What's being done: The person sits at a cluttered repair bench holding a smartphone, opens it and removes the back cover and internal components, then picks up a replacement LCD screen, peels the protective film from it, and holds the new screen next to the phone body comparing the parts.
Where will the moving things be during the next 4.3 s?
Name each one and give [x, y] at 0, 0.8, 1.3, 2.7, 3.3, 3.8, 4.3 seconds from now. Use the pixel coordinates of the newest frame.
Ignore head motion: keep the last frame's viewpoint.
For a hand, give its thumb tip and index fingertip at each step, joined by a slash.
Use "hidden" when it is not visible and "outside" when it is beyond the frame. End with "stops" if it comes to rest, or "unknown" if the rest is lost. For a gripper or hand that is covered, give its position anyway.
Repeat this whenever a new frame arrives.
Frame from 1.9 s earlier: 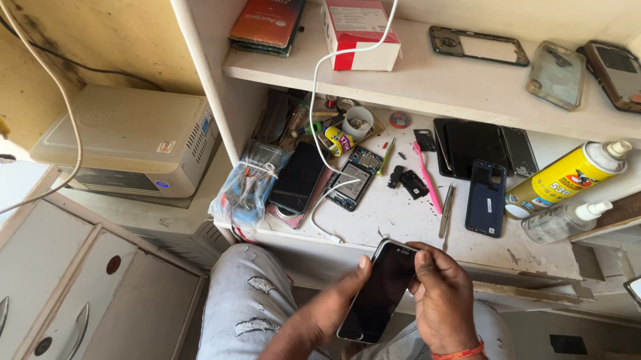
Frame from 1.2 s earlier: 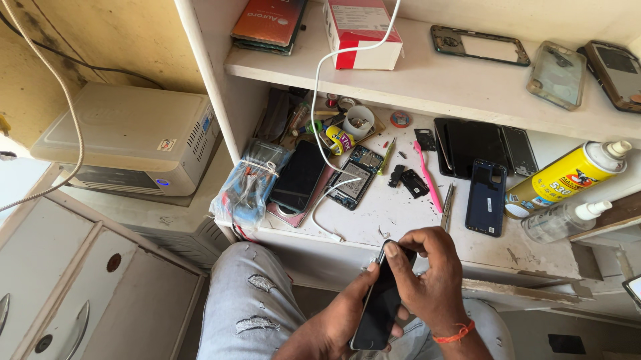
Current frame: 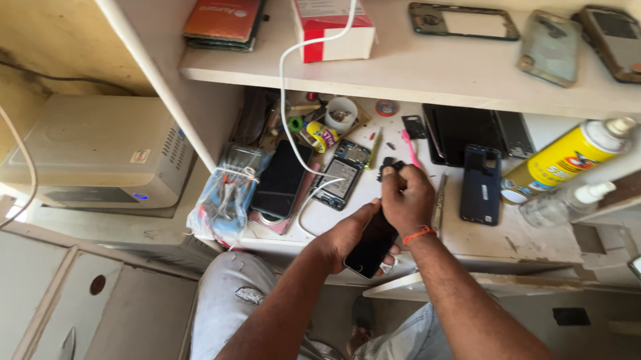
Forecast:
black-screen smartphone: [377, 236] [375, 239] [371, 241] [375, 241] [376, 245] [381, 228] [372, 221]
left hand: [375, 197]/[401, 231] [370, 205]/[399, 227] [361, 201]/[393, 226] [368, 200]/[398, 225] [372, 206]/[397, 232] [368, 197]/[400, 217] [341, 188]/[387, 199]
right hand: [388, 171]/[400, 188] [372, 179]/[390, 187] [349, 200]/[371, 205] [380, 189]/[393, 189] [388, 183]/[399, 192] [454, 218]/[456, 218] [435, 224]/[441, 229]

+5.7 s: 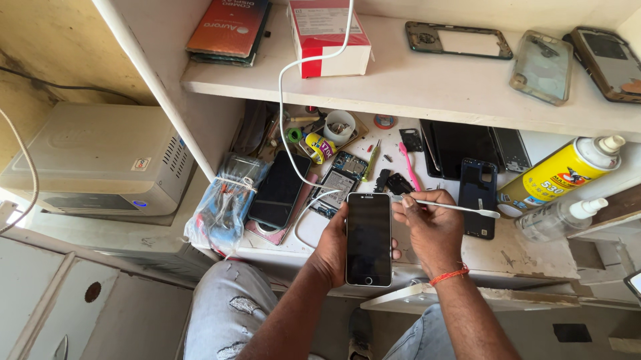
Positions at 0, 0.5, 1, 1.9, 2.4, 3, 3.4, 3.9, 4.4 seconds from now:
metal pry spudger: [446, 206] [450, 209] [448, 207] [444, 228] [447, 219] [446, 229] [448, 243] [447, 251] [443, 256]
right hand: [405, 200]/[411, 197] [412, 197]/[417, 200] [408, 198]/[414, 202] [406, 214]/[413, 220] [412, 212]/[417, 218] [414, 218]/[416, 224] [407, 229]/[412, 235] [406, 240]/[410, 247] [409, 246]/[411, 252]

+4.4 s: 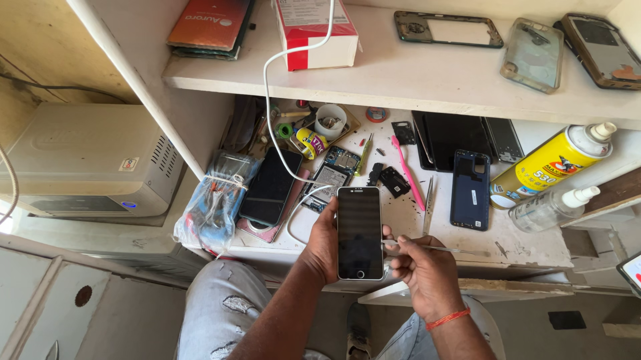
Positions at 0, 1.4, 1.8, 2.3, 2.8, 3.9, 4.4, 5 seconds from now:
metal pry spudger: [437, 249] [434, 272] [438, 275] [431, 285] [427, 291] [374, 202] [371, 195] [393, 183]
left hand: [333, 197]/[378, 209] [329, 196]/[375, 209] [326, 196]/[372, 209] [324, 196]/[373, 211] [323, 196]/[371, 209] [332, 200]/[374, 210] [339, 198]/[380, 209] [339, 194]/[384, 220]
right hand: [404, 239]/[406, 245] [401, 255]/[397, 257] [402, 264]/[403, 269] [398, 270]/[397, 274] [391, 276]/[389, 278] [344, 219]/[383, 187] [349, 215]/[384, 187] [384, 200]/[383, 193]

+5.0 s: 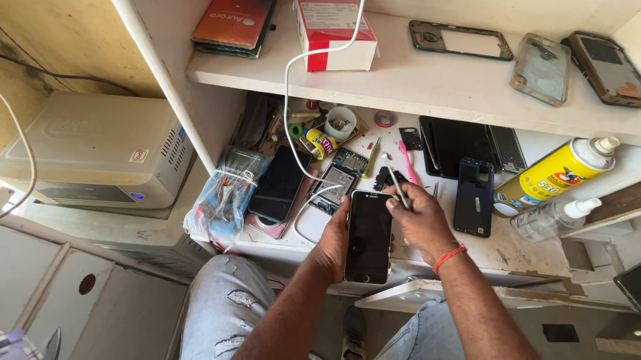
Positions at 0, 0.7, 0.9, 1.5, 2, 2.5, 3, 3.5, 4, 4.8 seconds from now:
metal pry spudger: [398, 187] [397, 187] [392, 188] [367, 184] [364, 182] [360, 181] [359, 178] [360, 178] [372, 181] [361, 280]
right hand: [388, 203]/[387, 197] [389, 204]/[387, 198] [386, 198]/[383, 192] [361, 204]/[371, 189] [358, 202]/[373, 190] [355, 200]/[371, 193] [358, 195]/[372, 195] [356, 197]/[372, 194] [366, 190]/[377, 176] [359, 288]/[357, 241]

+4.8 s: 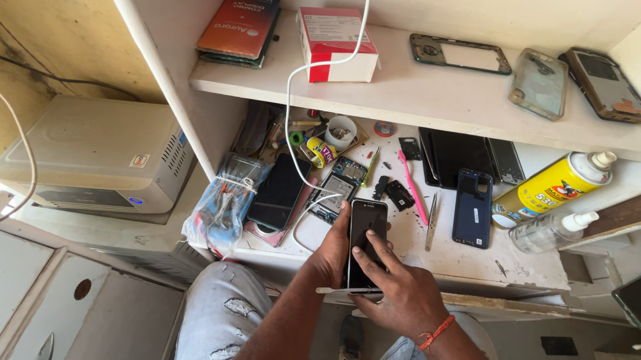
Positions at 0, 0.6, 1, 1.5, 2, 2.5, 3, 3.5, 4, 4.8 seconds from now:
black-screen smartphone: [368, 245] [368, 245] [368, 245] [365, 244] [362, 242] [361, 241] [363, 240] [364, 241] [364, 241] [387, 236]
metal pry spudger: [359, 290] [356, 292] [355, 294] [353, 283] [353, 280] [356, 278] [411, 266] [405, 265] [394, 264] [419, 268]
left hand: [343, 200]/[389, 226] [345, 203]/[385, 231] [345, 202]/[385, 230] [357, 211]/[381, 232] [346, 208]/[380, 226] [344, 208]/[377, 226] [340, 206]/[385, 229] [344, 207]/[382, 227] [345, 207]/[388, 232] [377, 240]/[381, 242]
right hand: [356, 298]/[355, 250] [361, 302]/[360, 252] [360, 298]/[358, 257] [353, 295]/[353, 253] [352, 298]/[350, 254] [352, 295]/[350, 253] [399, 268]/[389, 283] [390, 267]/[384, 283] [374, 272]/[366, 280] [383, 274]/[387, 273]

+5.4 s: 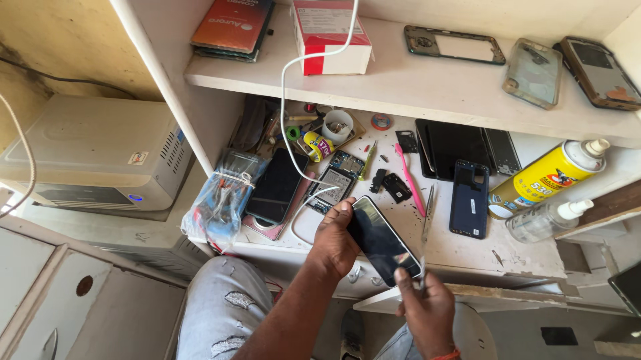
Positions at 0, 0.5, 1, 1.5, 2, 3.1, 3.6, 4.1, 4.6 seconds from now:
black-screen smartphone: [384, 240] [389, 242] [383, 236] [378, 237] [387, 242] [375, 213] [377, 209] [380, 207] [382, 208]
metal pry spudger: [424, 250] [435, 249] [397, 229] [387, 226] [397, 200] [407, 227] [407, 222] [405, 226] [411, 225]
left hand: [347, 201]/[354, 198] [356, 212]/[365, 207] [347, 208]/[354, 206] [350, 214]/[355, 210] [350, 205]/[363, 212] [361, 210]/[372, 209] [368, 242]/[370, 209] [374, 242]/[370, 209] [379, 249]/[371, 217]
right hand: [399, 273]/[397, 266] [418, 252]/[421, 244] [397, 236]/[401, 228] [381, 231]/[393, 234] [383, 216]/[386, 215] [387, 234]/[391, 244] [392, 235]/[391, 238] [389, 238]/[391, 238] [392, 239]/[397, 242]

